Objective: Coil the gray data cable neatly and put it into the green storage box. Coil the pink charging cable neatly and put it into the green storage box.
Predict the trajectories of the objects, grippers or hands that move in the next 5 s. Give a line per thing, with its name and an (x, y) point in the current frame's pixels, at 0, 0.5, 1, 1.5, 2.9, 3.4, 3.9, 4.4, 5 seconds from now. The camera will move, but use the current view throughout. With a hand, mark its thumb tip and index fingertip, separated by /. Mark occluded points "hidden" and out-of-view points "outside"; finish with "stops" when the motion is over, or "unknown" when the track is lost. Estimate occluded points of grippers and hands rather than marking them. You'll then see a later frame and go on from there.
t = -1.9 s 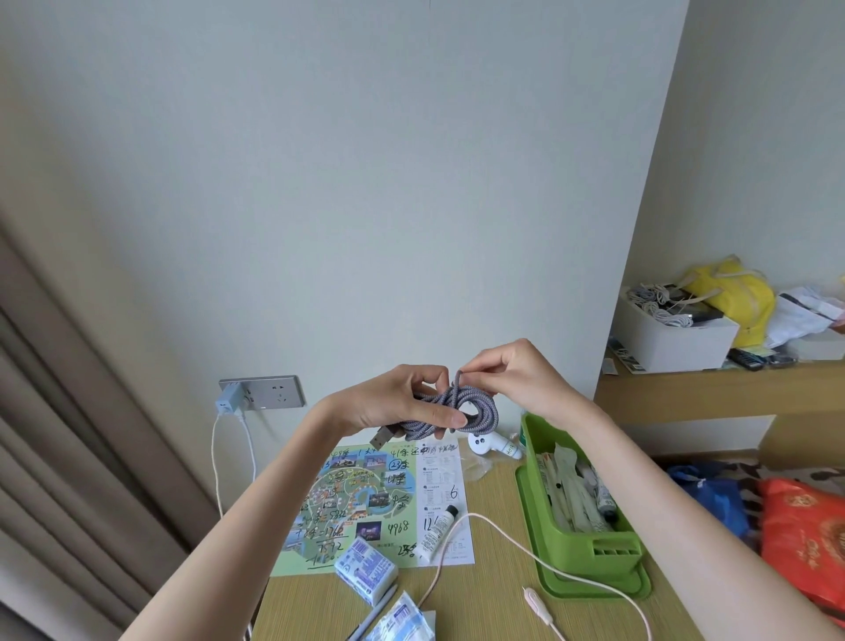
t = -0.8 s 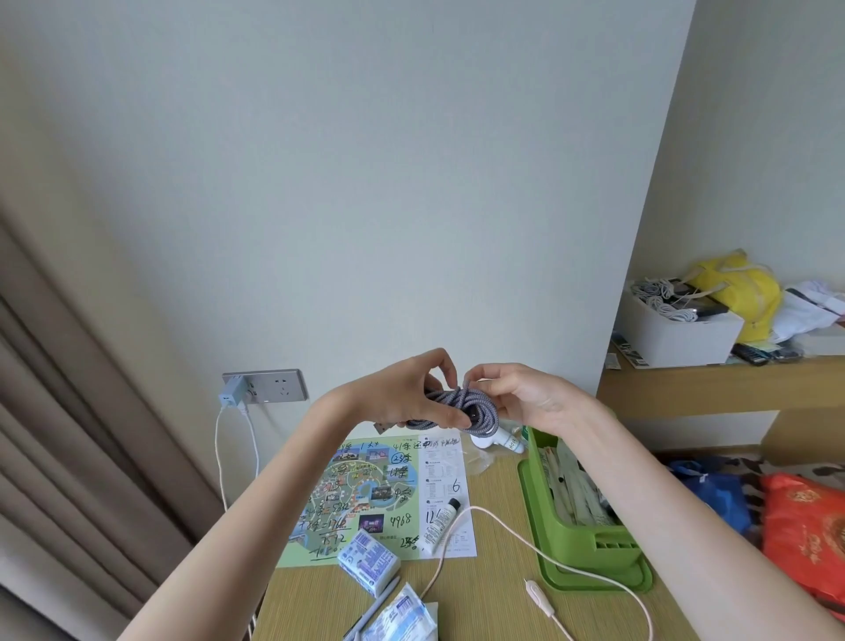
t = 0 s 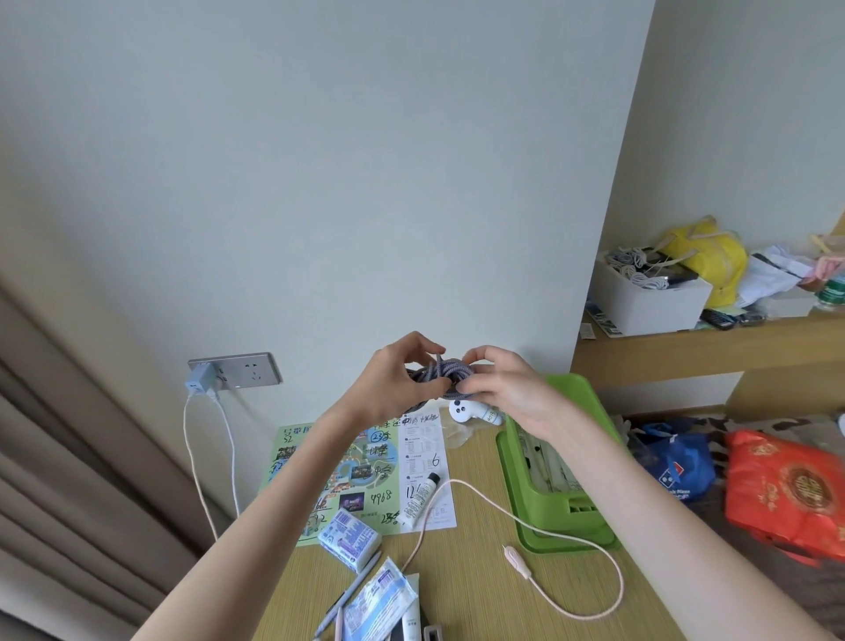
gray data cable: (444, 375) (444, 378) (456, 393) (506, 416) (572, 489) stops
mauve hair claw clip: (432, 633) (432, 633) (432, 633) (432, 633) (432, 633) (432, 633) (432, 633) outside (377, 594)
left hand: (448, 379)/(441, 356) (448, 384)/(436, 360) (456, 394)/(444, 393) (512, 414)/(494, 420) (569, 493)/(572, 477) (486, 473)/(490, 470) outside/(428, 626) outside/(445, 618) (375, 587)/(382, 591)
right hand: (459, 393)/(459, 367) (461, 390)/(467, 369) (470, 403)/(479, 383) (510, 428)/(517, 420) (582, 476)/(580, 471) (541, 489)/(533, 479) outside (512, 640)/(512, 635) outside

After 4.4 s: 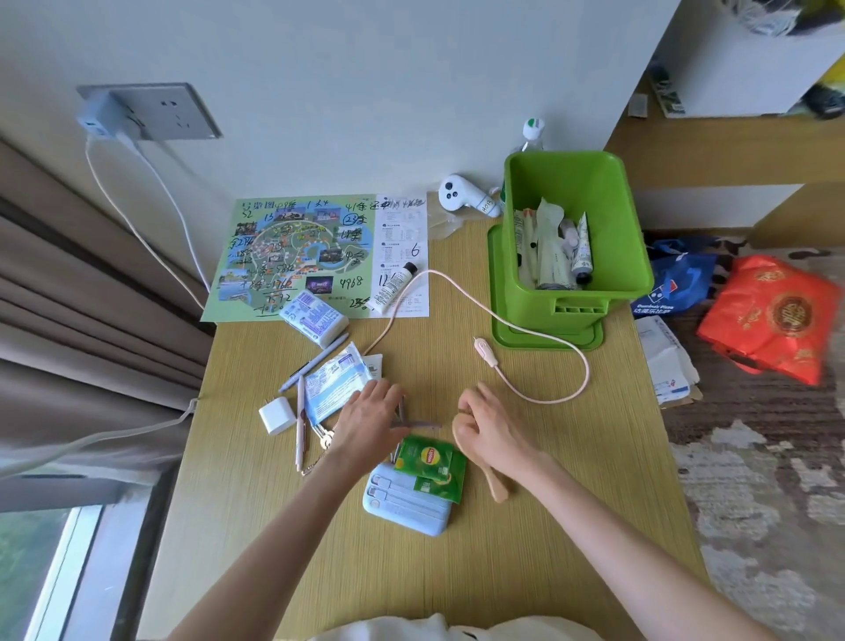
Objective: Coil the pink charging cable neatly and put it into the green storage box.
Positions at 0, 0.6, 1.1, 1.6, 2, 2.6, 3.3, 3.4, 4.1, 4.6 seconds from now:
mauve hair claw clip: (403, 420) (331, 369) (331, 384) (432, 266) (484, 197) (506, 193) (583, 203) (588, 214) (588, 235) (588, 256)
green tea packet: (430, 465) (418, 467) (407, 422) (570, 208) (548, 220) (526, 271) hidden hidden hidden hidden
left hand: (412, 427)/(403, 392) (328, 363)/(337, 367) (331, 375)/(344, 388) (432, 251)/(435, 267) (486, 181)/(485, 197) (508, 180)/(510, 189) (588, 202)/(560, 212) (598, 222)/(567, 223) (601, 247)/(570, 232) (567, 210)/(571, 208)
right hand: (465, 415)/(465, 411) (460, 486)/(396, 442) (430, 426)/(421, 424) (576, 221)/(583, 225) (567, 225)/(561, 201) (530, 267)/(534, 269) (625, 251)/(639, 219) (626, 256)/(639, 227) (628, 254)/(640, 227) (626, 250)/(642, 216)

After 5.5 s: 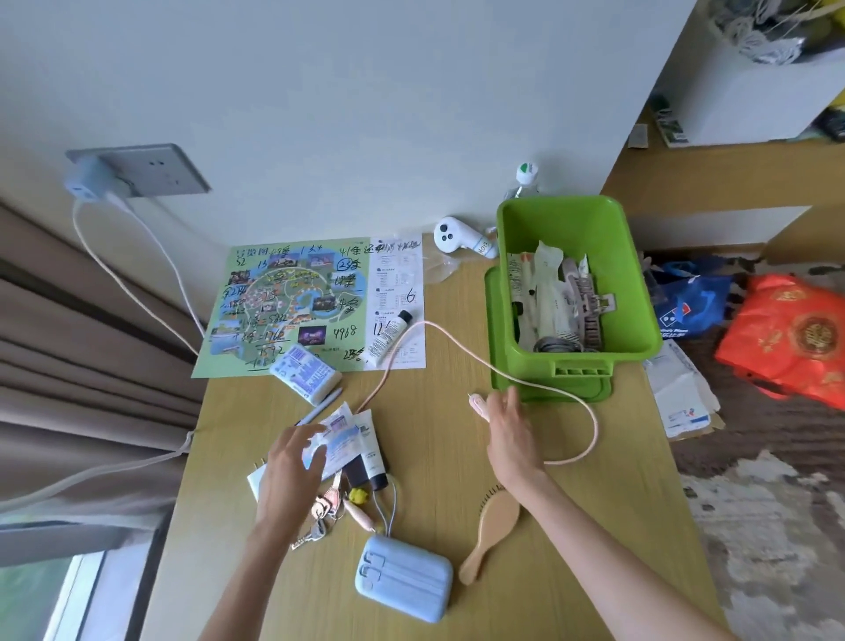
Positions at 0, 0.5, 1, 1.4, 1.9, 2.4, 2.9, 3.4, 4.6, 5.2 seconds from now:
pink charging cable: (515, 379) (511, 379) (484, 352) (476, 341) (476, 339) (463, 327) (462, 324) (463, 324) (427, 344) (427, 336)
white charger plug: (256, 481) (265, 474) (321, 396) (361, 378) (368, 369) (371, 361) (378, 358) (380, 354) (391, 332) (395, 317)
left hand: (321, 450)/(325, 430) (278, 478)/(249, 471) (326, 381)/(324, 382) (370, 355)/(380, 366) (377, 345)/(377, 359) (379, 334)/(379, 356) (383, 329)/(390, 356) (383, 320)/(388, 346) (375, 303)/(393, 323) (394, 290)/(386, 305)
right hand: (502, 432)/(491, 401) (464, 428)/(463, 410) (417, 390)/(418, 372) (411, 388)/(408, 372) (423, 383)/(419, 370) (416, 375)/(416, 360) (420, 374)/(422, 358) (420, 372)/(423, 360) (411, 347)/(424, 349) (412, 335)/(422, 345)

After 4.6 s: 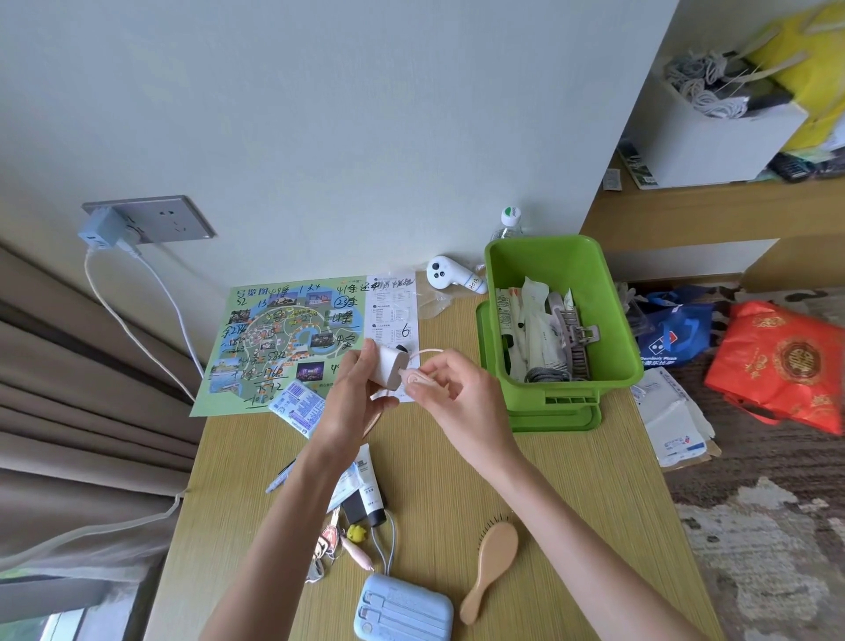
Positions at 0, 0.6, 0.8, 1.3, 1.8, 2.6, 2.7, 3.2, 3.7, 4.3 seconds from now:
pink charging cable: (422, 377) (422, 369) (399, 371) (423, 347) (378, 364) (287, 225) (281, 214) (105, 120) (132, 251) (274, 311)
white charger plug: (388, 366) (392, 352) (390, 333) (313, 255) (370, 272) (200, 130) (182, 116) outside (26, 104) (238, 211)
keychain with black square tag: (350, 515) (350, 515) (350, 515) (350, 515) (350, 515) hidden hidden hidden (383, 480) (406, 465)
left hand: (372, 339)/(389, 358) (391, 327)/(383, 341) (392, 308)/(396, 326) (305, 218)/(329, 249) (400, 294)/(401, 288) (232, 139)/(245, 108) (224, 126)/(232, 92) outside (89, 141)/(49, 94) (275, 244)/(272, 212)
right hand: (407, 380)/(419, 381) (408, 368)/(418, 377) (400, 373)/(415, 364) (469, 350)/(467, 352) (388, 284)/(409, 252) (277, 191)/(275, 225) (264, 192)/(287, 235) (307, 289)/(304, 308) (253, 200)/(233, 218) (281, 230)/(291, 222)

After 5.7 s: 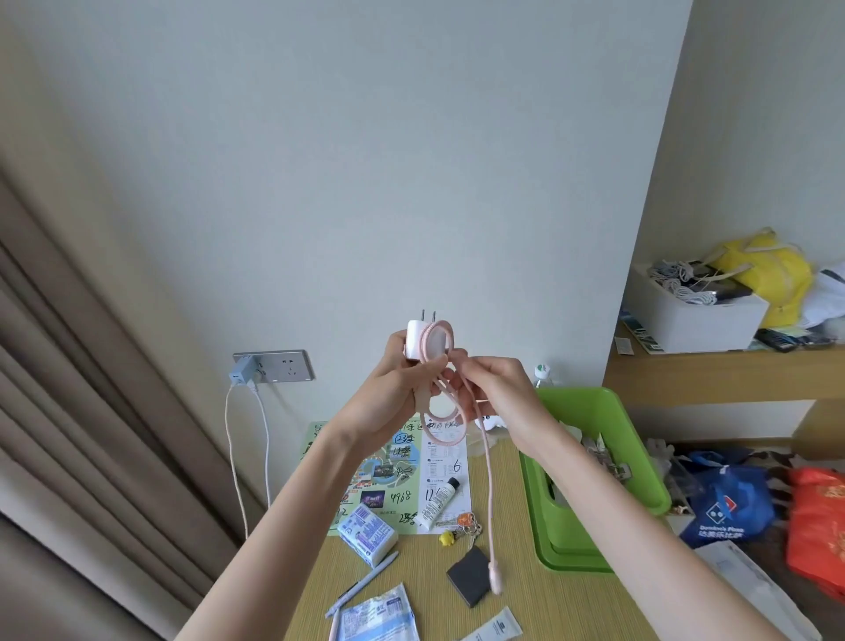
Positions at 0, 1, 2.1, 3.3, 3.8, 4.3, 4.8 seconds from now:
pink charging cable: (442, 390) (411, 388) (434, 391) (456, 392) (463, 408) (494, 418) (492, 419)
white charger plug: (424, 340) (390, 340) (421, 345) (418, 378) (438, 389) (460, 389) (459, 400)
left hand: (445, 359)/(439, 341) (415, 361)/(400, 343) (442, 371)/(441, 354) (448, 373)/(445, 374) (470, 400)/(456, 394) (492, 399)/(482, 387) (496, 408)/(494, 395)
right hand: (452, 353)/(449, 390) (461, 398)/(457, 396) (507, 377)/(506, 381) (467, 449)/(460, 446) (487, 428)/(480, 431) (502, 441)/(494, 424) (506, 414)/(495, 419)

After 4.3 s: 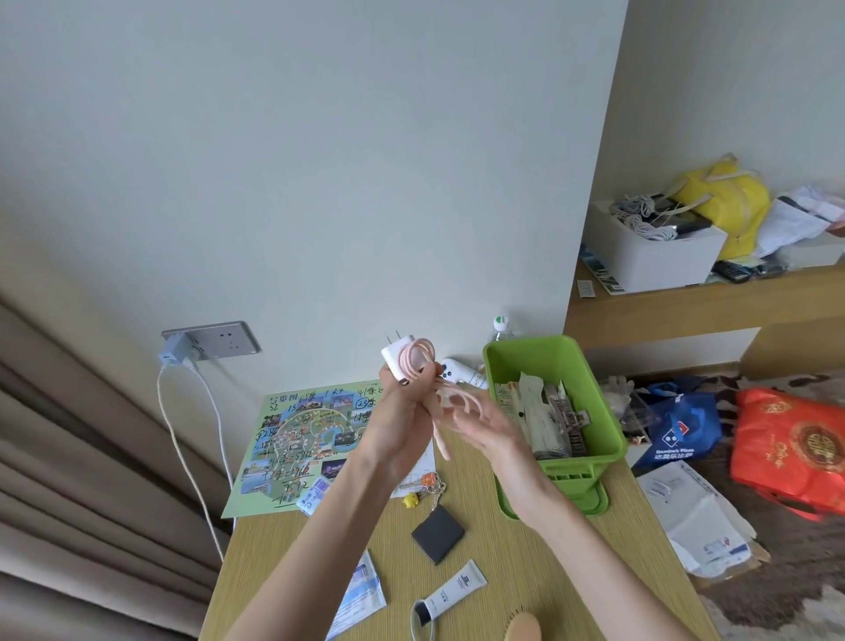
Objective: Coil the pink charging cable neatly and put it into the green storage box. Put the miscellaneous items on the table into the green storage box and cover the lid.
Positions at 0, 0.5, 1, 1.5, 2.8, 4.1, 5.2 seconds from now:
pink charging cable: (438, 386) (438, 387) (443, 397) (460, 411) (510, 425) (531, 375) (543, 390)
white charger plug: (400, 357) (400, 369) (417, 460) (421, 472) hidden (514, 374) (511, 381)
left hand: (435, 366)/(425, 352) (441, 375)/(440, 360) (403, 364)/(464, 455) (464, 440)/(464, 469) (502, 450)/(490, 416) (491, 357)/(505, 357) (418, 574)/(422, 578)
right hand: (446, 412)/(440, 392) (452, 381)/(441, 386) (449, 381)/(445, 395) (464, 373)/(448, 407) (499, 404)/(498, 422) (527, 378)/(524, 361) (448, 563)/(438, 511)

